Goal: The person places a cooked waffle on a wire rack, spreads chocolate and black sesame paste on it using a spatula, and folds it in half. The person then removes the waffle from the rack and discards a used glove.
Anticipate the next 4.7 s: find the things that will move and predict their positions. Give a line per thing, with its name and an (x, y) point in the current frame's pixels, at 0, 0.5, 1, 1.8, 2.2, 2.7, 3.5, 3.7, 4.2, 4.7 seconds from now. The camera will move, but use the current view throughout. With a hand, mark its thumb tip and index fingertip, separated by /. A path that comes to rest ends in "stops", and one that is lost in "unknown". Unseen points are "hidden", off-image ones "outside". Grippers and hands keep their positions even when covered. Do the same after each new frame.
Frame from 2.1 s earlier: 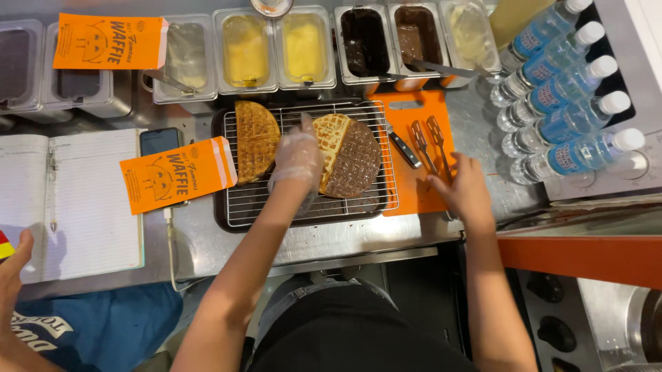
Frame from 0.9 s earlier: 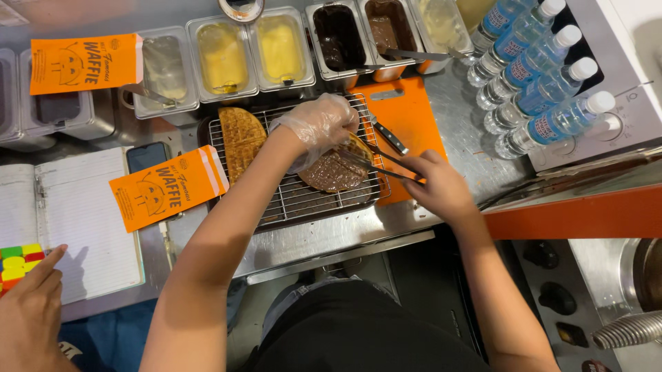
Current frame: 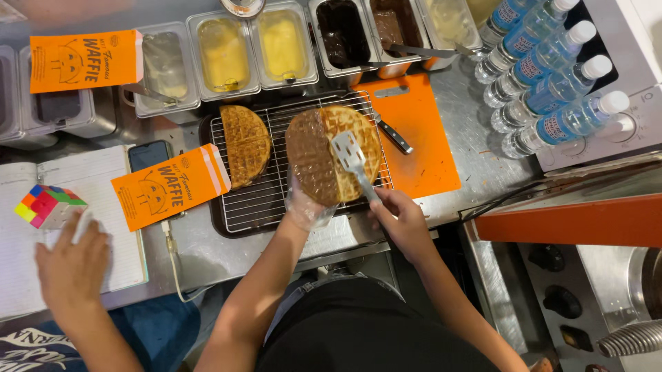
round waffle with chocolate spread: (332, 154) (307, 185) (302, 178) (330, 124) (331, 103) (312, 128) (315, 177) stops
slotted metal tongs: (362, 178) (423, 151) (425, 143) stops
metal spreading spatula: (370, 65) (370, 65) (336, 47) (375, 41) (380, 38) (365, 115) (361, 179) (360, 171) (362, 182) (360, 178)
clear plastic glove: (308, 207) (271, 229) (266, 230) (296, 160) (303, 132) (272, 180) (279, 218) (304, 233) stops
left hand: (306, 156)/(333, 153) (272, 190)/(285, 164) (287, 187)/(286, 164) (288, 102)/(322, 98) (291, 76)/(327, 72) (320, 148)/(290, 102) (305, 192)/(297, 201) (328, 211)/(336, 200) (329, 214)/(335, 201) (333, 213)/(337, 201)
right hand: (378, 209)/(374, 198) (420, 171)/(441, 148) (354, 55)/(353, 56) (403, 37)/(398, 40) (411, 38)/(406, 43) (412, 134)/(399, 121) (403, 205)/(392, 188) (393, 199)/(381, 184) (398, 198)/(383, 183) (386, 190)/(373, 177)

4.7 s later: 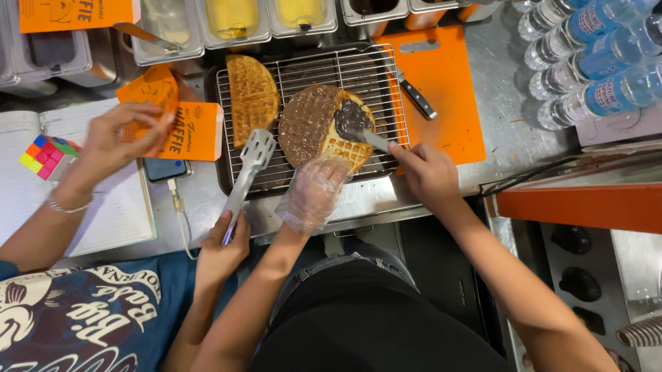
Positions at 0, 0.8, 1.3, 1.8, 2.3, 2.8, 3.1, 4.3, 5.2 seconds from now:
metal spreading spatula: (375, 142) (367, 136) (364, 161) (367, 169) (361, 175) (389, 157) (383, 180) (395, 156) (364, 138)
clear plastic glove: (313, 193) (313, 191) (304, 205) (304, 207) (304, 206) (303, 206) (302, 207) (303, 207) (284, 210)
left hand: (343, 178)/(348, 164) (338, 180)/(347, 165) (339, 181)/(331, 180) (333, 188)/(334, 183) (333, 184)/(332, 180) (332, 185)/(332, 180) (332, 184)/(331, 181) (331, 187)/(331, 182) (306, 189)/(310, 178)
right hand: (403, 156)/(390, 140) (395, 155)/(384, 142) (392, 181)/(381, 168) (401, 187)/(381, 170) (395, 188)/(380, 170) (421, 196)/(408, 175) (417, 202)/(408, 186) (427, 175)/(417, 177) (398, 163)/(388, 151)

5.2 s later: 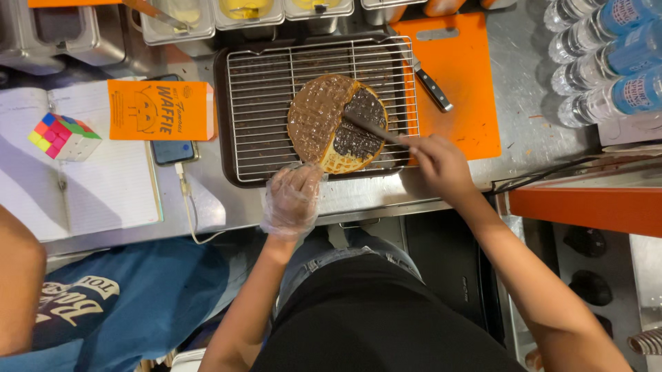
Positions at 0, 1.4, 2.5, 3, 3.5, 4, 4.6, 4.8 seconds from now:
round waffle with chocolate spread: (337, 124) (354, 97) stops
metal spreading spatula: (376, 130) (393, 158) (451, 42) outside outside (387, 152) (374, 147) (371, 153)
clear plastic glove: (292, 200) (300, 157) stops
left hand: (315, 180)/(320, 169) (341, 148)/(321, 117) stops
right hand: (411, 158)/(401, 145) (430, 194)/(417, 174) (488, 76)/(489, 79) outside outside (421, 171)/(415, 158) (405, 174)/(399, 157) (402, 180)/(394, 162)

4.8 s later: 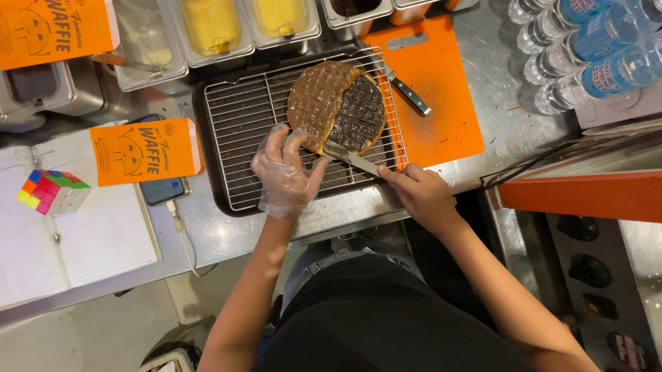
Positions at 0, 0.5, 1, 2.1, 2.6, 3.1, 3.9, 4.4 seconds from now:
round waffle with chocolate spread: (335, 109) (338, 108) (344, 109) (372, 111) (388, 114) (397, 113) (378, 114) (378, 114)
metal spreading spatula: (357, 161) (386, 159) (411, 163) (456, 151) (488, 147) (490, 133) outside (415, 34)
clear plastic glove: (286, 173) (289, 171) (273, 164) (336, 109) (349, 110) (346, 117) (291, 171) (311, 215)
left hand: (328, 160)/(302, 133) (325, 158)/(302, 132) (295, 131)/(282, 117) (369, 100)/(370, 66) (385, 117)/(381, 70) (384, 115)/(373, 69) (296, 120)/(316, 110) (311, 162)/(362, 150)
right hand: (392, 183)/(381, 167) (419, 190)/(406, 171) (431, 198)/(422, 177) (451, 194)/(454, 177) (438, 189)/(442, 170) (442, 169)/(444, 149) outside (370, 158)/(365, 152)

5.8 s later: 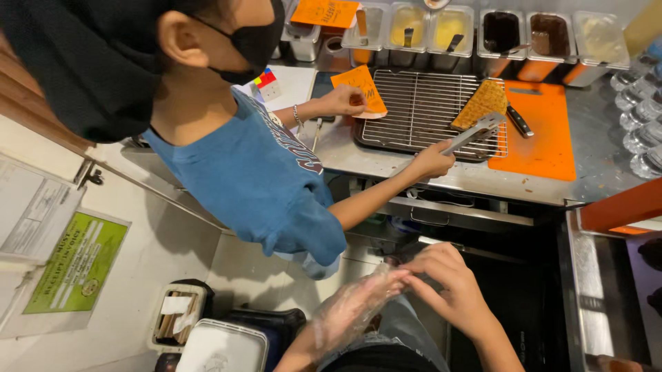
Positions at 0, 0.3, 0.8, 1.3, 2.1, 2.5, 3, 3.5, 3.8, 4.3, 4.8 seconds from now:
clear plastic glove: (357, 305) (372, 311) (379, 286) (402, 260) (401, 240) (412, 243) (434, 256) (423, 240) (428, 236) (419, 237) (422, 246)
left hand: (367, 274)/(404, 272) (376, 284)/(412, 279) (352, 262)/(398, 251) (371, 249)/(414, 249) (381, 218)/(416, 222) (415, 233)/(426, 244) (418, 268)/(424, 264) (414, 249)/(416, 246) (425, 245)/(426, 243) (418, 249)/(418, 244) (409, 247)/(409, 242)
right hand: (412, 280)/(411, 265) (440, 273)/(442, 267) (437, 285)/(433, 279) (469, 257)/(460, 239) (462, 239)/(459, 235) (436, 254)/(440, 219) (454, 254)/(455, 251) (441, 257)/(447, 241) (436, 254)/(434, 241) stops

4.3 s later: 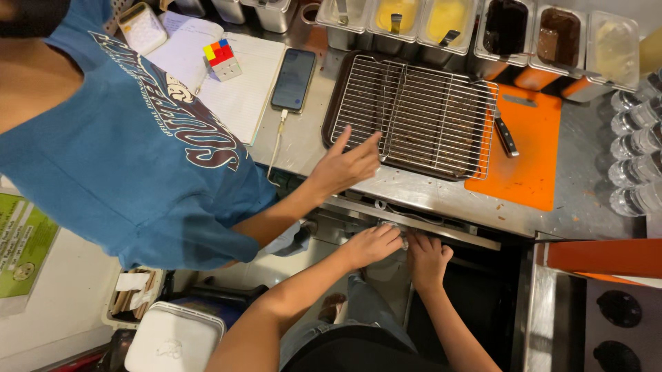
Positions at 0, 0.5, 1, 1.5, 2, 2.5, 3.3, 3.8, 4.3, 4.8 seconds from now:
clear plastic glove: (395, 234) (396, 241) (391, 242) (389, 238) (386, 240) (421, 297) stops
left hand: (392, 248)/(393, 243) (384, 242)/(384, 236) (385, 239)/(386, 235) (385, 241)/(388, 230) (381, 242)/(383, 226) (317, 209)/(377, 206) (362, 320)/(387, 241) (373, 315)/(393, 228) (386, 287)/(411, 213) (394, 242)/(403, 215)
right hand: (410, 246)/(408, 232) (411, 248)/(409, 235) (402, 250)/(400, 232) (398, 242)/(398, 232) (396, 244)/(396, 232) (401, 235)/(403, 210) (392, 252)/(379, 215) (391, 279)/(395, 231) (416, 276)/(415, 227) (411, 256)/(408, 213)

